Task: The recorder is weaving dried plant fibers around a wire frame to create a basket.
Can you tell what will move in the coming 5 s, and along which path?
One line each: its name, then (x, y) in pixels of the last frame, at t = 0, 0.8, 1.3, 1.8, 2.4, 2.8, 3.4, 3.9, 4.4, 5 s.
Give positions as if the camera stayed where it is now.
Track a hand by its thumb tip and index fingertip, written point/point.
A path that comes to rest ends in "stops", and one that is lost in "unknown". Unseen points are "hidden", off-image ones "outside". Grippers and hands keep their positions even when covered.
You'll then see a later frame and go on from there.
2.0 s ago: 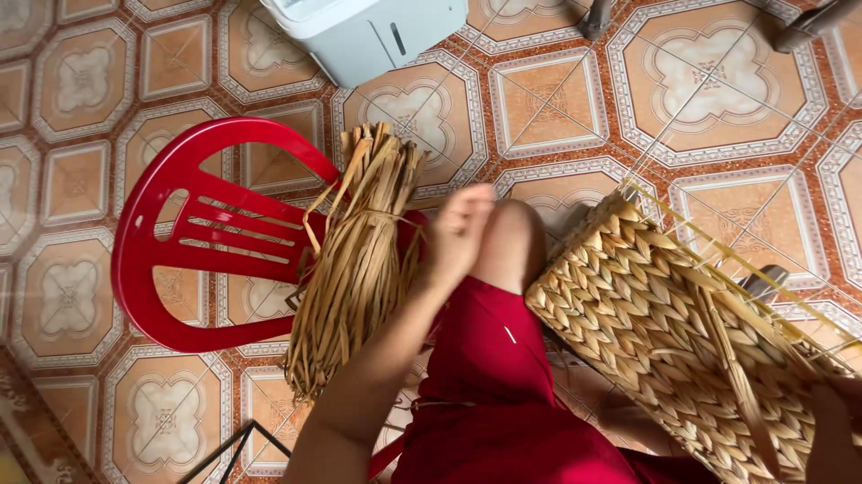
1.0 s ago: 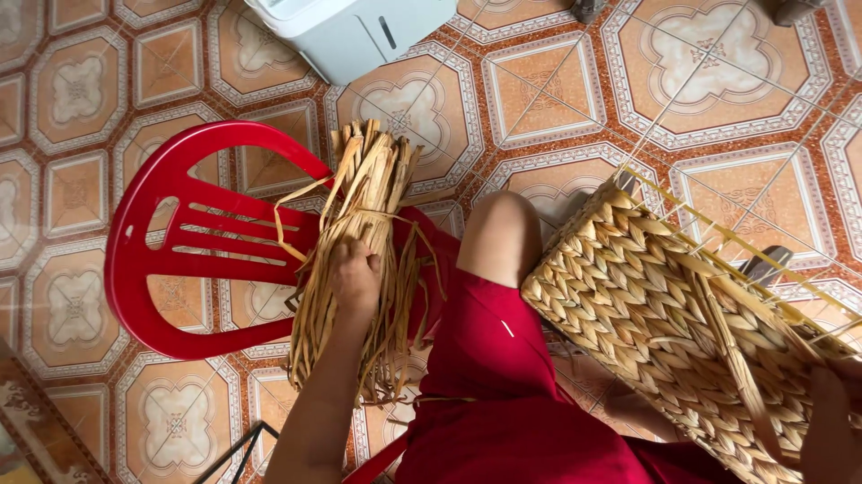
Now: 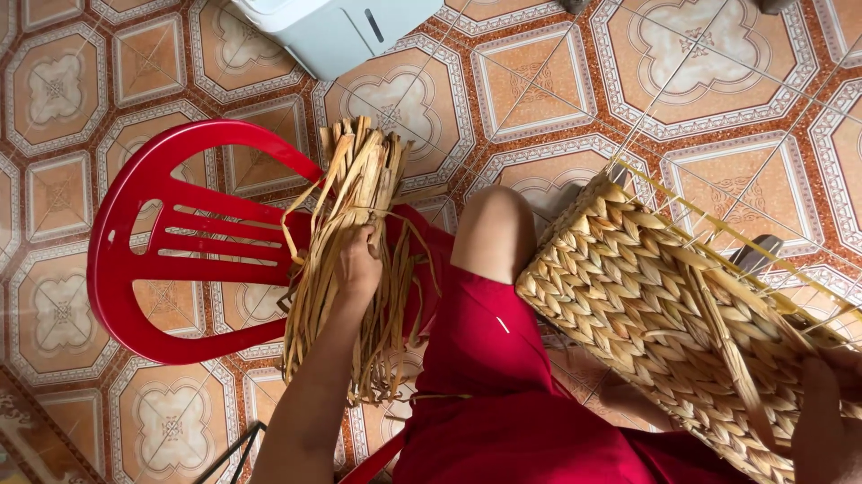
woven basket with yellow wire frame: (680, 323) (660, 304) (660, 304) (660, 304) (660, 304) (660, 304) (660, 304) (660, 304) (660, 304) (661, 321)
metal scissors: hidden hidden hidden hidden (381, 212) (381, 210) (396, 228) (570, 365) outside outside
bundle of dried plant fibers: (347, 255) (326, 204) (342, 242) (339, 246) (337, 241) (336, 238) (346, 245) (347, 255) stops
single dried fiber strand: hidden hidden hidden hidden hidden hidden hidden (443, 208) (702, 307) (733, 463)
left hand: (365, 246)/(368, 229) (345, 204)/(347, 200) (363, 217)/(366, 204) (371, 227)/(357, 213) (372, 227)/(359, 214) (371, 228)/(357, 214) (366, 229)/(359, 235) (406, 245)/(421, 235) (651, 328)/(653, 337) (636, 283)/(644, 265)
right hand: (815, 374)/(818, 371) outside unknown

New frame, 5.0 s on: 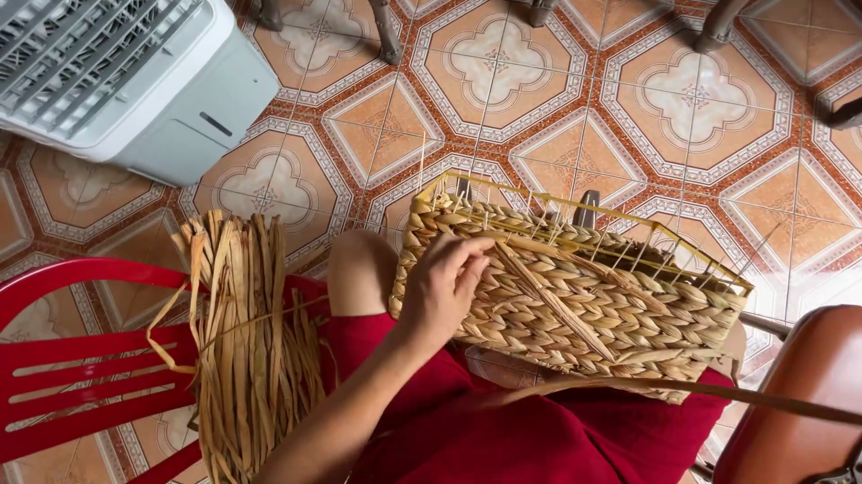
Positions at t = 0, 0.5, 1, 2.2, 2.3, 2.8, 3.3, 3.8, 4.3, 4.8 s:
single dried fiber strand: (673, 386) (692, 330) (680, 319) (690, 348) (690, 348) (605, 270) (687, 351) (685, 262) (718, 312) (724, 321)
left hand: (494, 265)/(494, 248) (510, 243)/(505, 237) (499, 254)/(499, 246) (519, 229)/(519, 228) (524, 229)/(526, 234) (527, 225)/(529, 227) (539, 230)/(536, 229) (542, 236)/(535, 235) (553, 243)/(553, 246) (553, 257)/(553, 243)
right hand: (732, 345)/(730, 328) (575, 265)/(578, 251) (514, 251)/(526, 234) (524, 253)/(529, 244) (532, 256)/(540, 237) (628, 275)/(657, 274) (562, 285)/(577, 272) (573, 265)/(576, 246) (573, 276)/(581, 253) (594, 272)/(614, 253)

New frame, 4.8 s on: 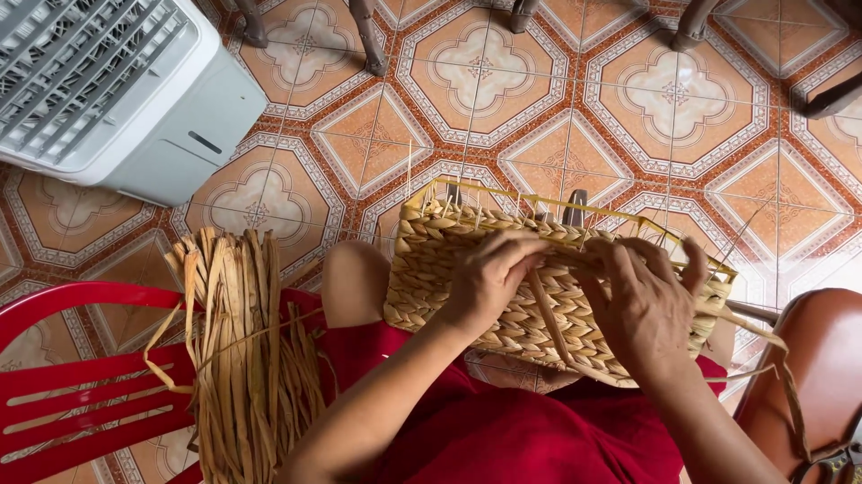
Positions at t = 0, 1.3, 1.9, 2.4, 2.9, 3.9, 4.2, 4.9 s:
single dried fiber strand: (707, 309) (707, 330) (612, 292) (612, 288) (612, 275) (632, 298) (650, 273) (657, 298)
left hand: (540, 256)/(539, 241) (528, 283)/(537, 273) (537, 273)/(531, 254) (530, 278)/(526, 264) (535, 285)/(517, 268) (523, 263)/(519, 203) (523, 247)/(516, 220) (590, 246)/(593, 248)
right hand: (581, 268)/(598, 248) (582, 260)/(575, 244) (557, 201)/(541, 201) (529, 224)/(527, 228) (560, 181)/(565, 183) (567, 243)/(540, 234) (604, 251)/(581, 245) (614, 242)/(591, 241)

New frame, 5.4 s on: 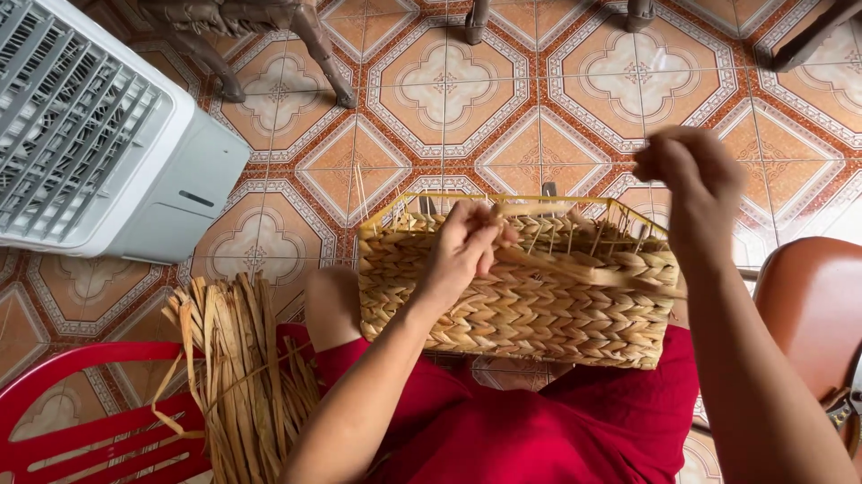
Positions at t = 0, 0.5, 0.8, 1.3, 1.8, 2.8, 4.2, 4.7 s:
single dried fiber strand: (606, 278) (514, 345) (594, 362) (615, 275) (621, 226) (577, 337) (634, 307) (738, 317)
left hand: (502, 229)/(505, 228) (412, 197)/(435, 200) (596, 291)/(608, 264) (528, 273)/(536, 259) (519, 251)/(518, 240) (536, 246)/(548, 234) (542, 237)/(544, 234) (567, 257)/(568, 253)
right hand: (653, 154)/(638, 156) (540, 350)/(529, 326) (614, 271)/(569, 254) (562, 292)/(552, 269) (553, 242)/(551, 221) (613, 276)/(589, 249) (626, 265)/(634, 251) (592, 268)/(595, 251)

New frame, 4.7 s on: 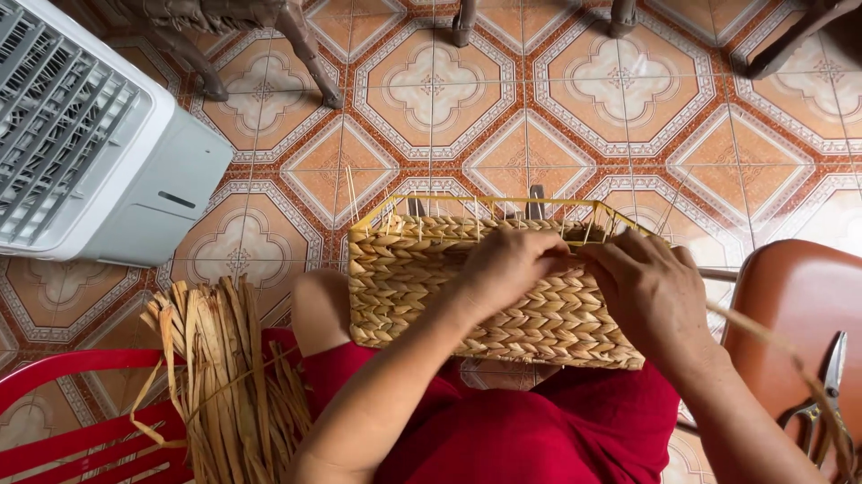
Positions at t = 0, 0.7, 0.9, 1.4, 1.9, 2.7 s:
single dried fiber strand: (727, 316) (665, 259) (693, 280) (604, 317) (601, 265) (616, 271)
left hand: (560, 257)/(561, 254) (547, 240)/(548, 232) (554, 248)/(559, 249) (544, 238)/(552, 228) (562, 255)/(566, 244) (582, 257)/(586, 245)
right hand: (585, 268)/(588, 251) (554, 271)/(561, 261) (567, 272)/(580, 237) (619, 272)/(634, 262) (624, 289)/(610, 271) (634, 262)/(634, 254)

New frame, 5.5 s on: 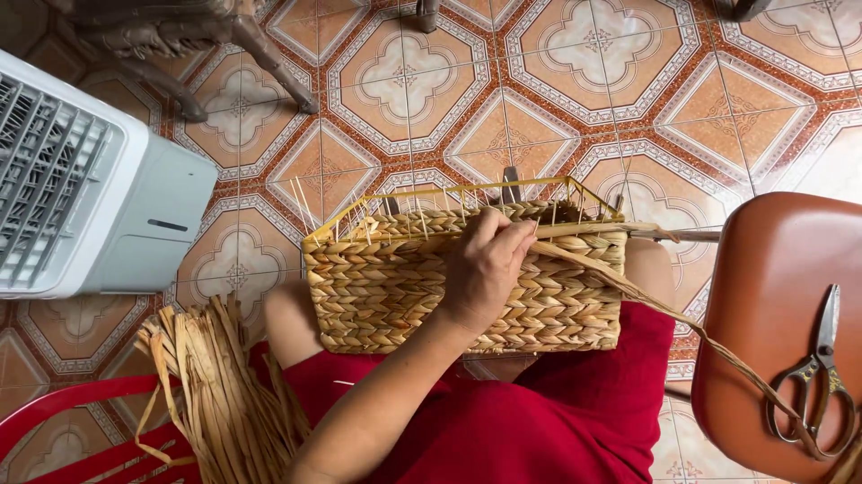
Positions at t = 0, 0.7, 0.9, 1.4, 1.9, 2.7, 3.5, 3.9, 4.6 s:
single dried fiber strand: (646, 298) (706, 356) (699, 370) (743, 297) (643, 191) (607, 337) (592, 297) (576, 259) (579, 250)
left hand: (532, 240)/(530, 223) (510, 255)/(518, 255) (522, 240)/(519, 238) (541, 239)/(547, 234) (530, 236)/(529, 229) (543, 235)/(552, 230) (545, 243)/(547, 228) (547, 219)/(550, 220) (548, 224)/(550, 229)
right hand: (748, 275)/(757, 256) (531, 244)/(543, 228) (539, 246)/(560, 236) (592, 260)/(591, 242) (566, 244)/(566, 227) (599, 251)/(599, 226) (565, 305)/(591, 265) (568, 288)/(586, 272) (583, 277)/(592, 270)

